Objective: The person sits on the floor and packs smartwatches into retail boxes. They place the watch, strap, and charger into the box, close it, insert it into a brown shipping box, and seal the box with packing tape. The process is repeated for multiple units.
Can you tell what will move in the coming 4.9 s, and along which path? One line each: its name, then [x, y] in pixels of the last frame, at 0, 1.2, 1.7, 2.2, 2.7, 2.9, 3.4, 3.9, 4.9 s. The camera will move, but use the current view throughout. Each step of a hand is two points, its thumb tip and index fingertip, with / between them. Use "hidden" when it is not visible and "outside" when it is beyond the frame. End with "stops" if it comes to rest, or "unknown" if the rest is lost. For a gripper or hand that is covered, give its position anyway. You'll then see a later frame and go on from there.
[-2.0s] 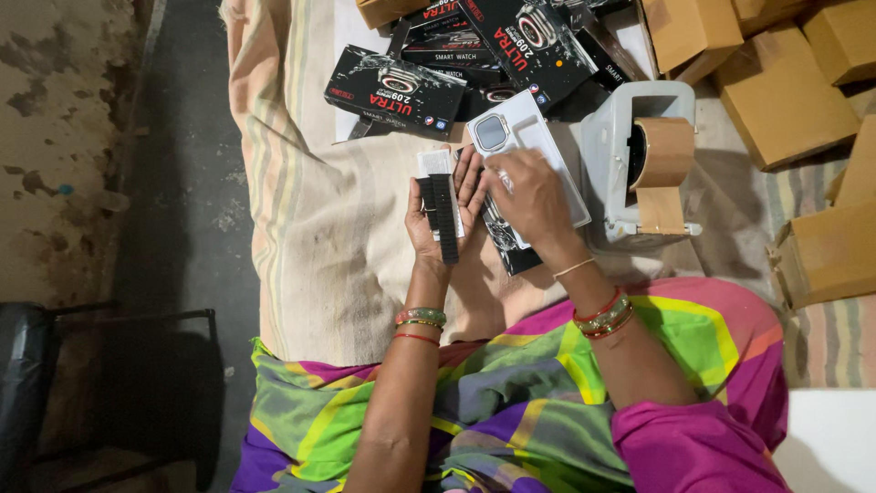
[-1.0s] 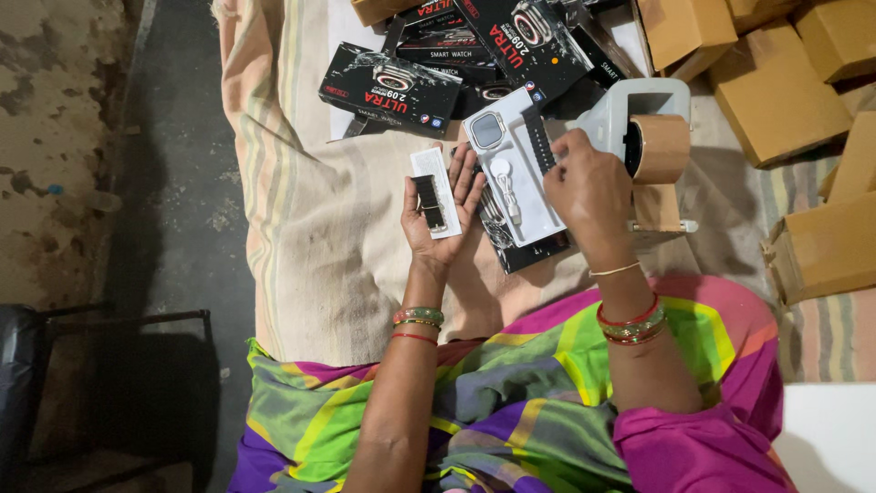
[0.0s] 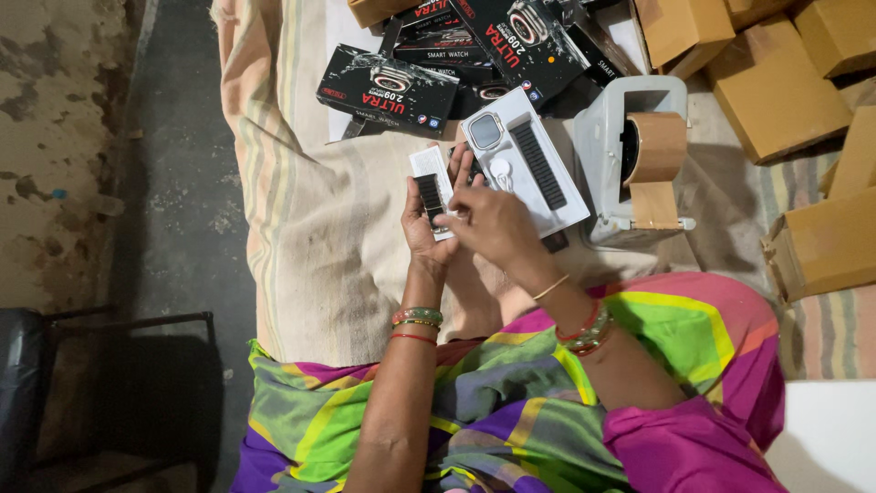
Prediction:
white plastic watch tray: [527, 167] [527, 167] [527, 167] [522, 166] [516, 170] [497, 182] [447, 192] [425, 203] [469, 207]
long black ribbed watch strap: [539, 166] [539, 166] [539, 166] [539, 151] [535, 158] [521, 171] [462, 176] [449, 189] hidden
short black watch strap with buckle: [431, 200] hidden [546, 178] [542, 162] [537, 173] [522, 183] [469, 186] [449, 206] hidden
white folded paper leaflet: [434, 190] [441, 196] [444, 195] [516, 174] [511, 178] [492, 188] [441, 199] [418, 212] hidden
silver smartwatch body: [483, 131] [483, 131] [483, 131] [483, 130] [477, 133] [453, 144] [390, 172] [370, 174] hidden
black Ultra smartwatch retail box: [527, 230] [527, 230] [527, 230] [527, 230] [527, 230] [527, 230] [523, 191] [521, 188] [495, 189]
left hand: [406, 177]/[444, 148] [413, 178]/[435, 147] [414, 176]/[448, 149] [480, 175]/[472, 165] [475, 178]/[458, 159] [456, 185]/[428, 168] [417, 193]/[433, 183] [399, 203]/[408, 195] [441, 186]/[473, 179]
right hand: [440, 219]/[455, 208] [490, 179]/[505, 173] [454, 203]/[462, 195] [537, 176]/[562, 171] [553, 174]/[558, 179] [534, 182]/[534, 181] [514, 188]/[539, 154] [501, 221]/[522, 154] [471, 223]/[501, 150]

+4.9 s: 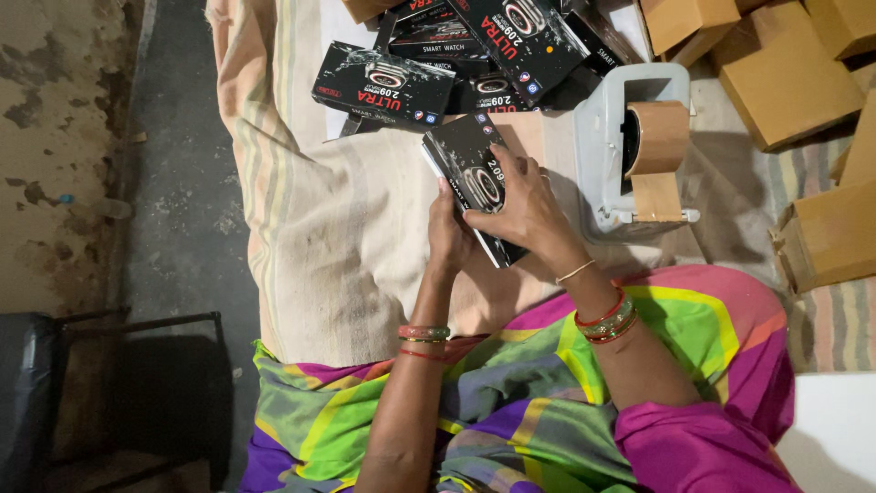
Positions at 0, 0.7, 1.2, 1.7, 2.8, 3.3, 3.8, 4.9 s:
black Ultra smartwatch retail box: [480, 189] [493, 202] [502, 215] [518, 176] [543, 163] [570, 131] [469, 149] outside
left hand: [439, 180]/[472, 172] [438, 174]/[456, 165] [441, 177]/[452, 168] [497, 195]/[452, 153] [476, 190]/[470, 170] [487, 199]/[481, 178] [395, 198]/[417, 187] [509, 248]/[504, 183]
right hand: [470, 218]/[498, 142] [486, 243]/[475, 147] [488, 196]/[477, 150] [510, 157]/[516, 137] [666, 48]/[669, 21] unknown

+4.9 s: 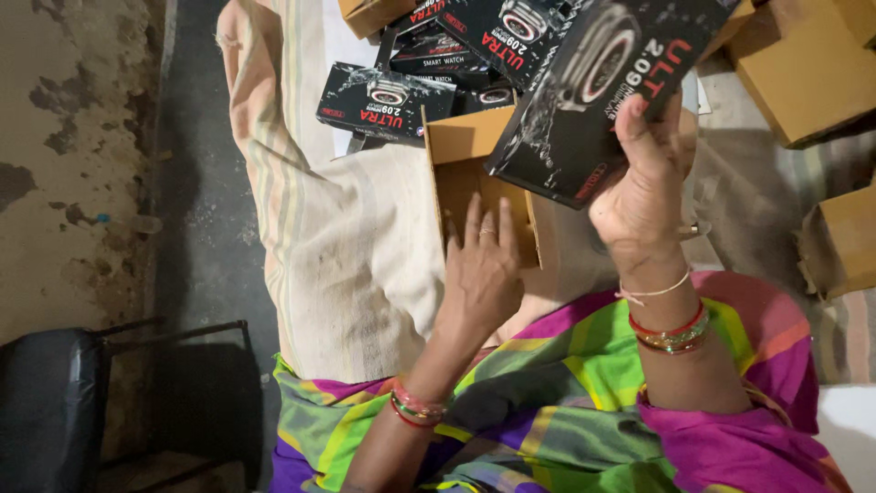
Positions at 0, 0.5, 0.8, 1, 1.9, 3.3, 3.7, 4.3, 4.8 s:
black Ultra smartwatch retail box: [609, 82] [562, 91] [541, 92] [545, 89] [538, 99] [509, 168] [500, 175] stops
brown cardboard shipping box: [483, 199] [503, 198] [511, 211] [502, 205] [489, 184] [510, 172] [510, 172] [512, 166] [510, 164]
left hand: [510, 261]/[500, 197] [505, 246]/[504, 244] [501, 241]/[504, 234] [530, 227]/[533, 188] [465, 101]/[481, 72] [458, 150]/[446, 89] [461, 141]/[469, 112] [471, 141]/[480, 103] [472, 143]/[477, 105]
right hand: [630, 104]/[634, 68] [550, 135]/[563, 84] [542, 135]/[549, 88] [552, 127]/[556, 84] [524, 148]/[531, 105] [523, 187]/[542, 104] [523, 206]/[508, 176] [526, 192]/[510, 137] [507, 130]/[494, 112]

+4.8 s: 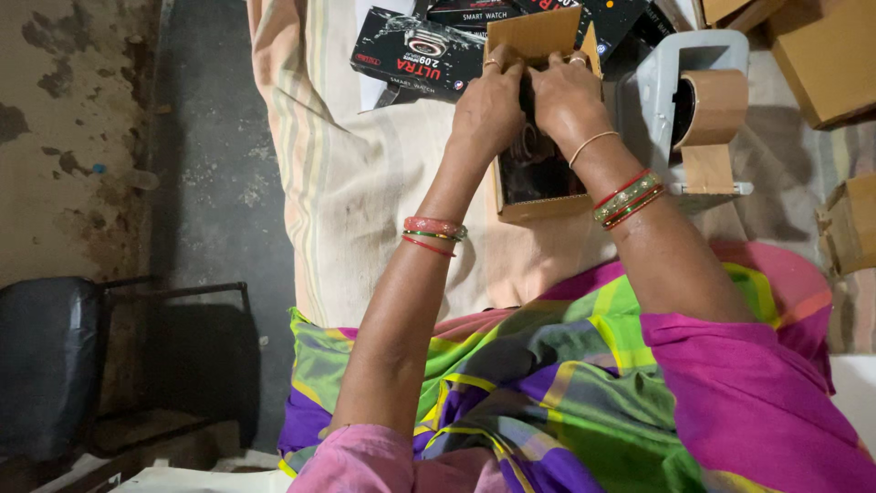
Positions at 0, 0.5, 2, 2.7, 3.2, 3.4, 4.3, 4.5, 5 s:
left hand: [510, 100]/[518, 59] [499, 106]/[511, 48] [532, 141]/[520, 106] [565, 125]/[533, 54] [556, 117]/[534, 70] [560, 96]/[521, 46] [542, 90]/[533, 50] [537, 86]/[534, 49] [547, 98]/[535, 53]
right hand: [544, 90]/[533, 71] [558, 87]/[571, 59] [588, 154]/[573, 111] [573, 142]/[593, 82] [568, 162]/[577, 107] [564, 216]/[572, 112] [561, 206]/[566, 124] [565, 201]/[566, 123] [571, 197]/[566, 121]

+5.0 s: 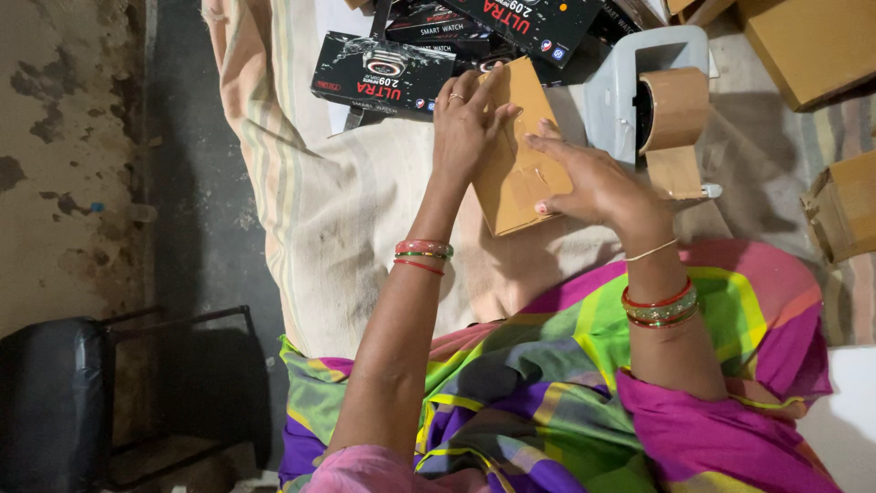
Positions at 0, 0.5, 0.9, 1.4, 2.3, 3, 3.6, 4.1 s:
brown cardboard shipping box: [519, 145] [518, 145] [496, 180] [492, 163] [495, 155] [493, 151] [494, 151] [500, 154]
strip of brown packing tape: hidden hidden hidden hidden [675, 165] [684, 192] [696, 212] [577, 204]
left hand: [514, 108]/[497, 65] [514, 109]/[497, 64] [473, 159]/[431, 129] [538, 205]/[513, 137] [545, 200]/[529, 129] [544, 196]/[527, 124] [547, 197]/[497, 116] [507, 200]/[449, 107]
right hand: [543, 209]/[531, 133] [478, 245]/[552, 158] [540, 247]/[518, 155] [556, 182]/[532, 135] [692, 160]/[720, 154] [702, 201]/[700, 213] [676, 213]/[686, 218] [582, 212]/[579, 199]

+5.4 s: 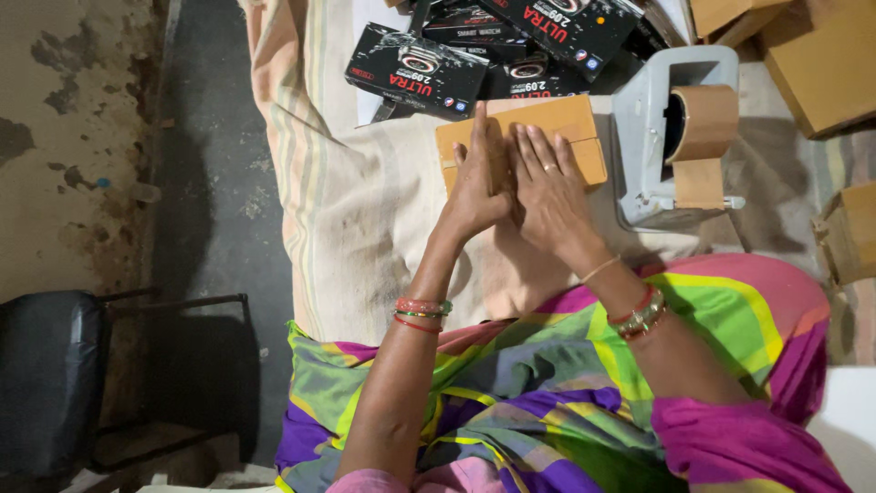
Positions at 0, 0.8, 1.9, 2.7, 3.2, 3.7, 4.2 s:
left hand: [503, 189]/[474, 105] [518, 176]/[517, 137] [499, 151]/[473, 108] [480, 149]/[456, 113] [452, 147]/[442, 140] [456, 155]/[451, 181] [459, 162]/[446, 166]
right hand: [517, 192]/[517, 137] [530, 175]/[527, 152] [541, 161]/[548, 146] [500, 181]/[502, 135] [562, 141]/[600, 104] [586, 134]/[593, 143] [586, 129]/[585, 122]

